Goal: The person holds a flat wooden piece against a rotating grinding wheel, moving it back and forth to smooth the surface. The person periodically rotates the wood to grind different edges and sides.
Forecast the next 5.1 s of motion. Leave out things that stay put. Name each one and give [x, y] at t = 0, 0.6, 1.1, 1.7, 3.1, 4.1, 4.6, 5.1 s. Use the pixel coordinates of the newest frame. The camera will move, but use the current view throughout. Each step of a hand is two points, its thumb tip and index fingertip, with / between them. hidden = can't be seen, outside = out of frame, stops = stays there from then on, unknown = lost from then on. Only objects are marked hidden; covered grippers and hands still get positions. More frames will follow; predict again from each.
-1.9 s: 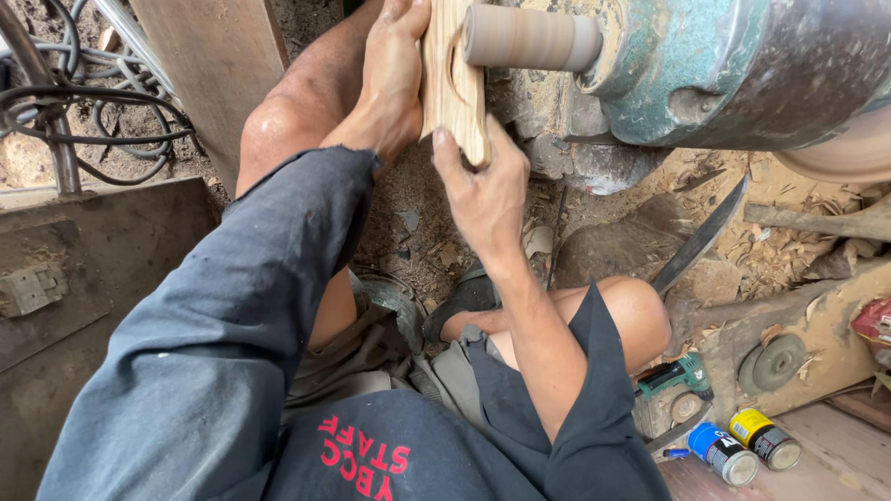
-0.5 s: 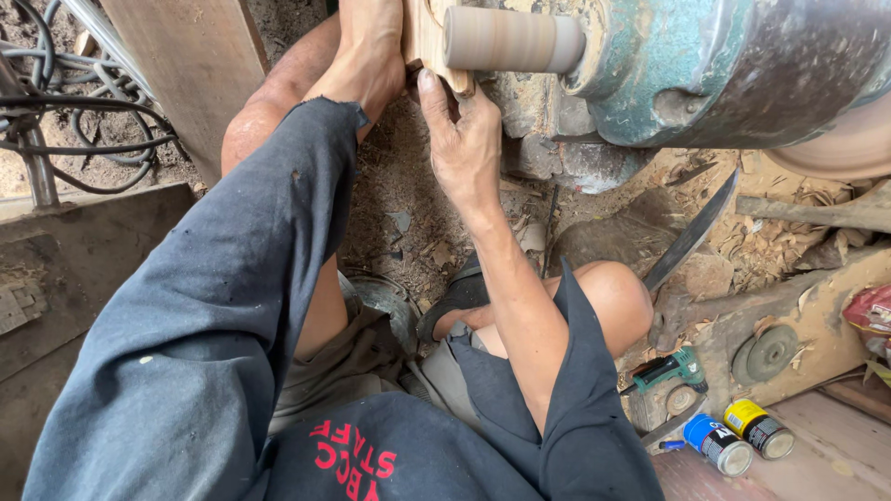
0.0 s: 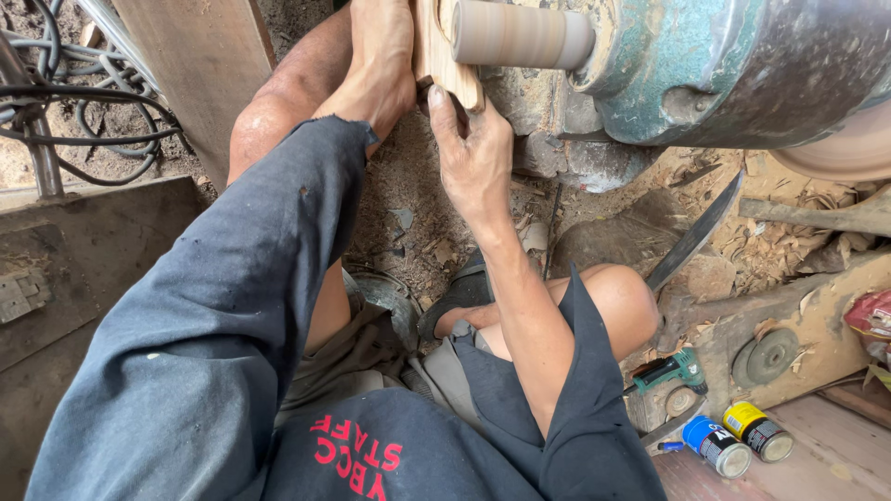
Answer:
flat curved wooden knife sheath: [436, 42] [431, 36] [430, 19] [433, 30] [449, 11] [456, 24] [462, 39] [475, 71]
right hand: [435, 94]/[433, 87] [432, 90]/[432, 82] [431, 73]/[431, 94] [432, 83]/[430, 76] [453, 70]/[465, 56] [477, 104]/[494, 63] [490, 68]/[466, 59] [493, 100]/[475, 85]

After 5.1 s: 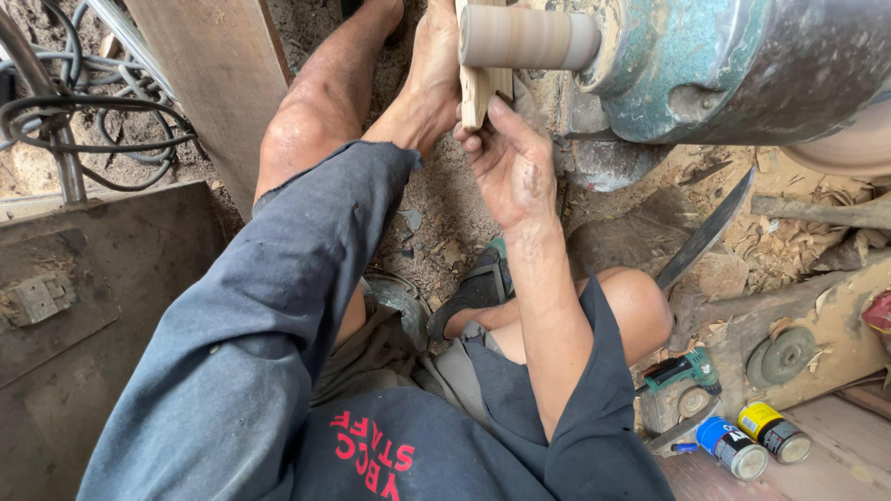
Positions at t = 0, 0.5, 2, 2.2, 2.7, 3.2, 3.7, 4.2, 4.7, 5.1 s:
flat curved wooden knife sheath: [480, 72] [479, 46] [498, 81] [501, 88] [490, 174] [501, 112] [500, 94] [491, 178] [485, 167] [497, 139]
left hand: outside/[498, 1] outside outside outside [458, 83]/[529, 106] [472, 6]/[510, 28] outside [459, 51]/[523, 76] [458, 39]/[509, 67] [488, 4]/[516, 32]
right hand: [497, 102]/[480, 86] [499, 86]/[487, 69] [509, 120]/[485, 105] [507, 166]/[493, 138] [499, 290]/[492, 251] [512, 203]/[490, 182] [512, 179]/[494, 156] [500, 304]/[486, 269] [461, 244]/[520, 162] [465, 192]/[524, 107]

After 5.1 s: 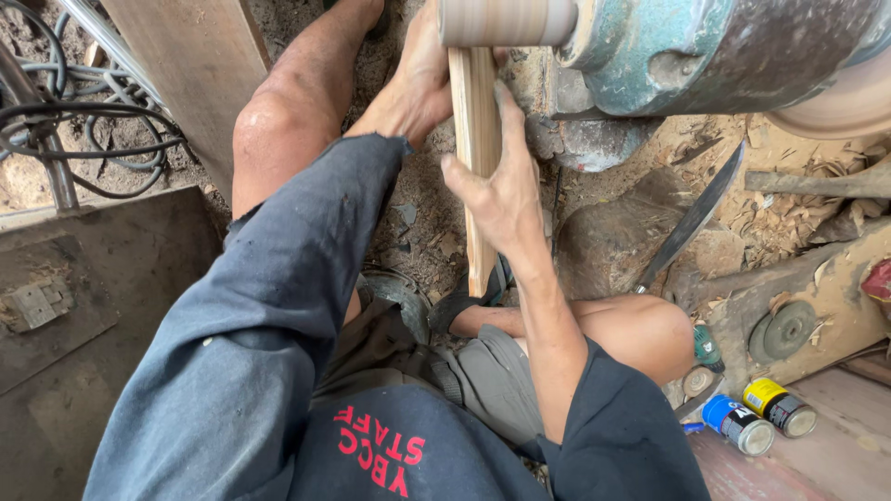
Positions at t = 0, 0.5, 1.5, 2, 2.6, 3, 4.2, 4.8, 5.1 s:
flat curved wooden knife sheath: [476, 118] [472, 158] [482, 135] [479, 180] [472, 207] [469, 216] [492, 139] [478, 207] [482, 218]
left hand: outside/[488, 13] [436, 51]/[491, 85] [456, 1]/[485, 14] [442, 92]/[480, 86] [444, 154]/[470, 135] [437, 172]/[475, 151] outside/[492, 4] [452, 154]/[481, 136] [457, 156]/[489, 147]
right hand: [445, 168]/[499, 82] [454, 236]/[499, 154] [462, 200]/[501, 116] [473, 277]/[509, 200] [477, 306]/[510, 238] [486, 317]/[519, 252] [467, 201]/[526, 119] [483, 304]/[521, 244] [473, 323]/[508, 246]

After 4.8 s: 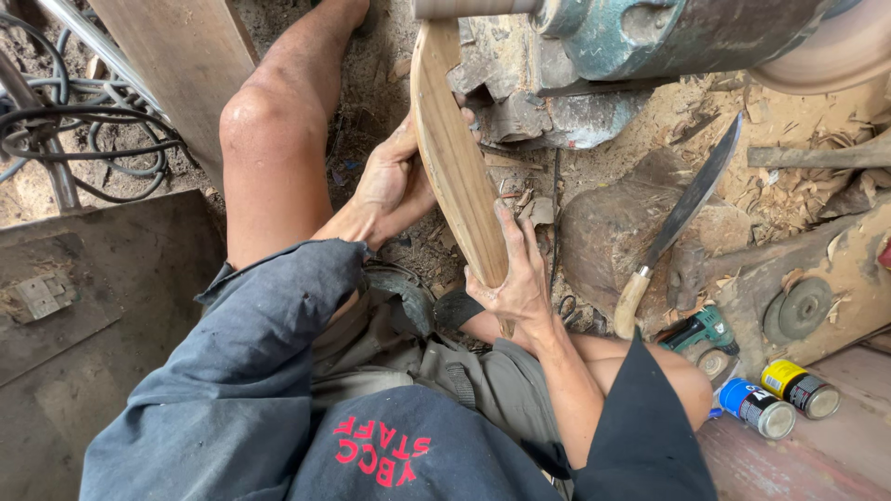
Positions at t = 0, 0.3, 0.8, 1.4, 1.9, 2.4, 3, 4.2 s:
flat curved wooden knife sheath: [457, 170] [460, 179] [441, 123] [442, 152] [424, 195] [417, 188] [430, 177] [465, 169]
left hand: [425, 115]/[454, 96] [426, 112]/[459, 103] outside/[440, 3] [416, 54]/[437, 46] [385, 127]/[400, 118] [380, 98]/[387, 97] [376, 89]/[417, 81] [446, 66]/[444, 22]
right hand: [470, 272]/[503, 206] [460, 289]/[491, 210] [427, 189]/[459, 109] [434, 246]/[465, 168] [445, 284]/[478, 228] [442, 274]/[469, 216] [429, 278]/[476, 204] [478, 224]/[487, 161]

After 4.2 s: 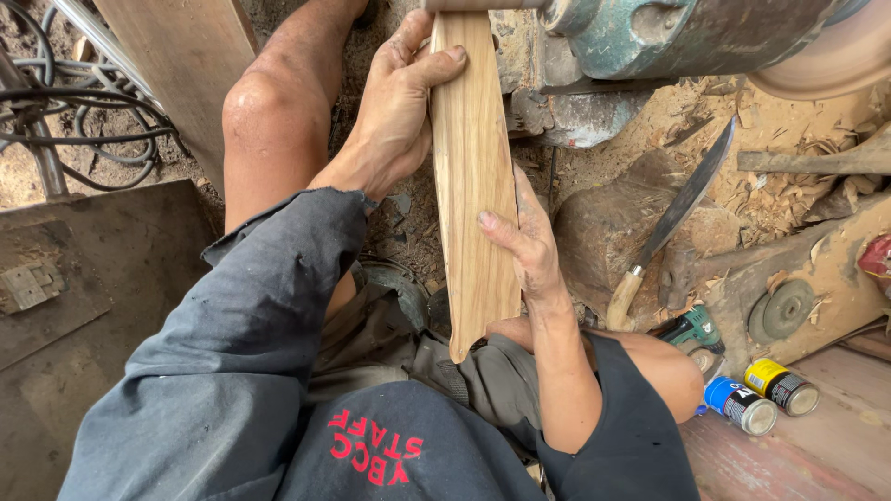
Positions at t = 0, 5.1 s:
flat curved wooden knife sheath: [472, 167] [437, 45]
left hand: [457, 60]/[456, 15] outside
right hand: [484, 223]/[493, 159] [435, 151]/[444, 73]

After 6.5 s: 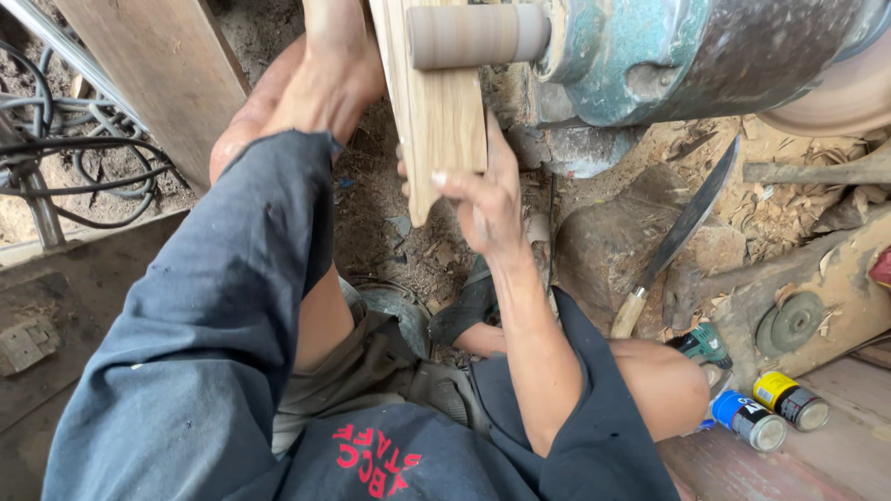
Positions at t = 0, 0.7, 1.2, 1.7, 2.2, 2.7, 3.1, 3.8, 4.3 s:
flat curved wooden knife sheath: [437, 84] [450, 205] [450, 247] [448, 241] [417, 282] [403, 273] [445, 235] [462, 245] [463, 255]
right hand: [439, 170]/[441, 94] [460, 353]/[463, 278] [470, 395]/[470, 321] [472, 392]/[470, 322] [480, 417]/[464, 347] [496, 391]/[474, 330] [440, 223]/[443, 171] [461, 199]/[454, 157] [459, 211]/[456, 167]

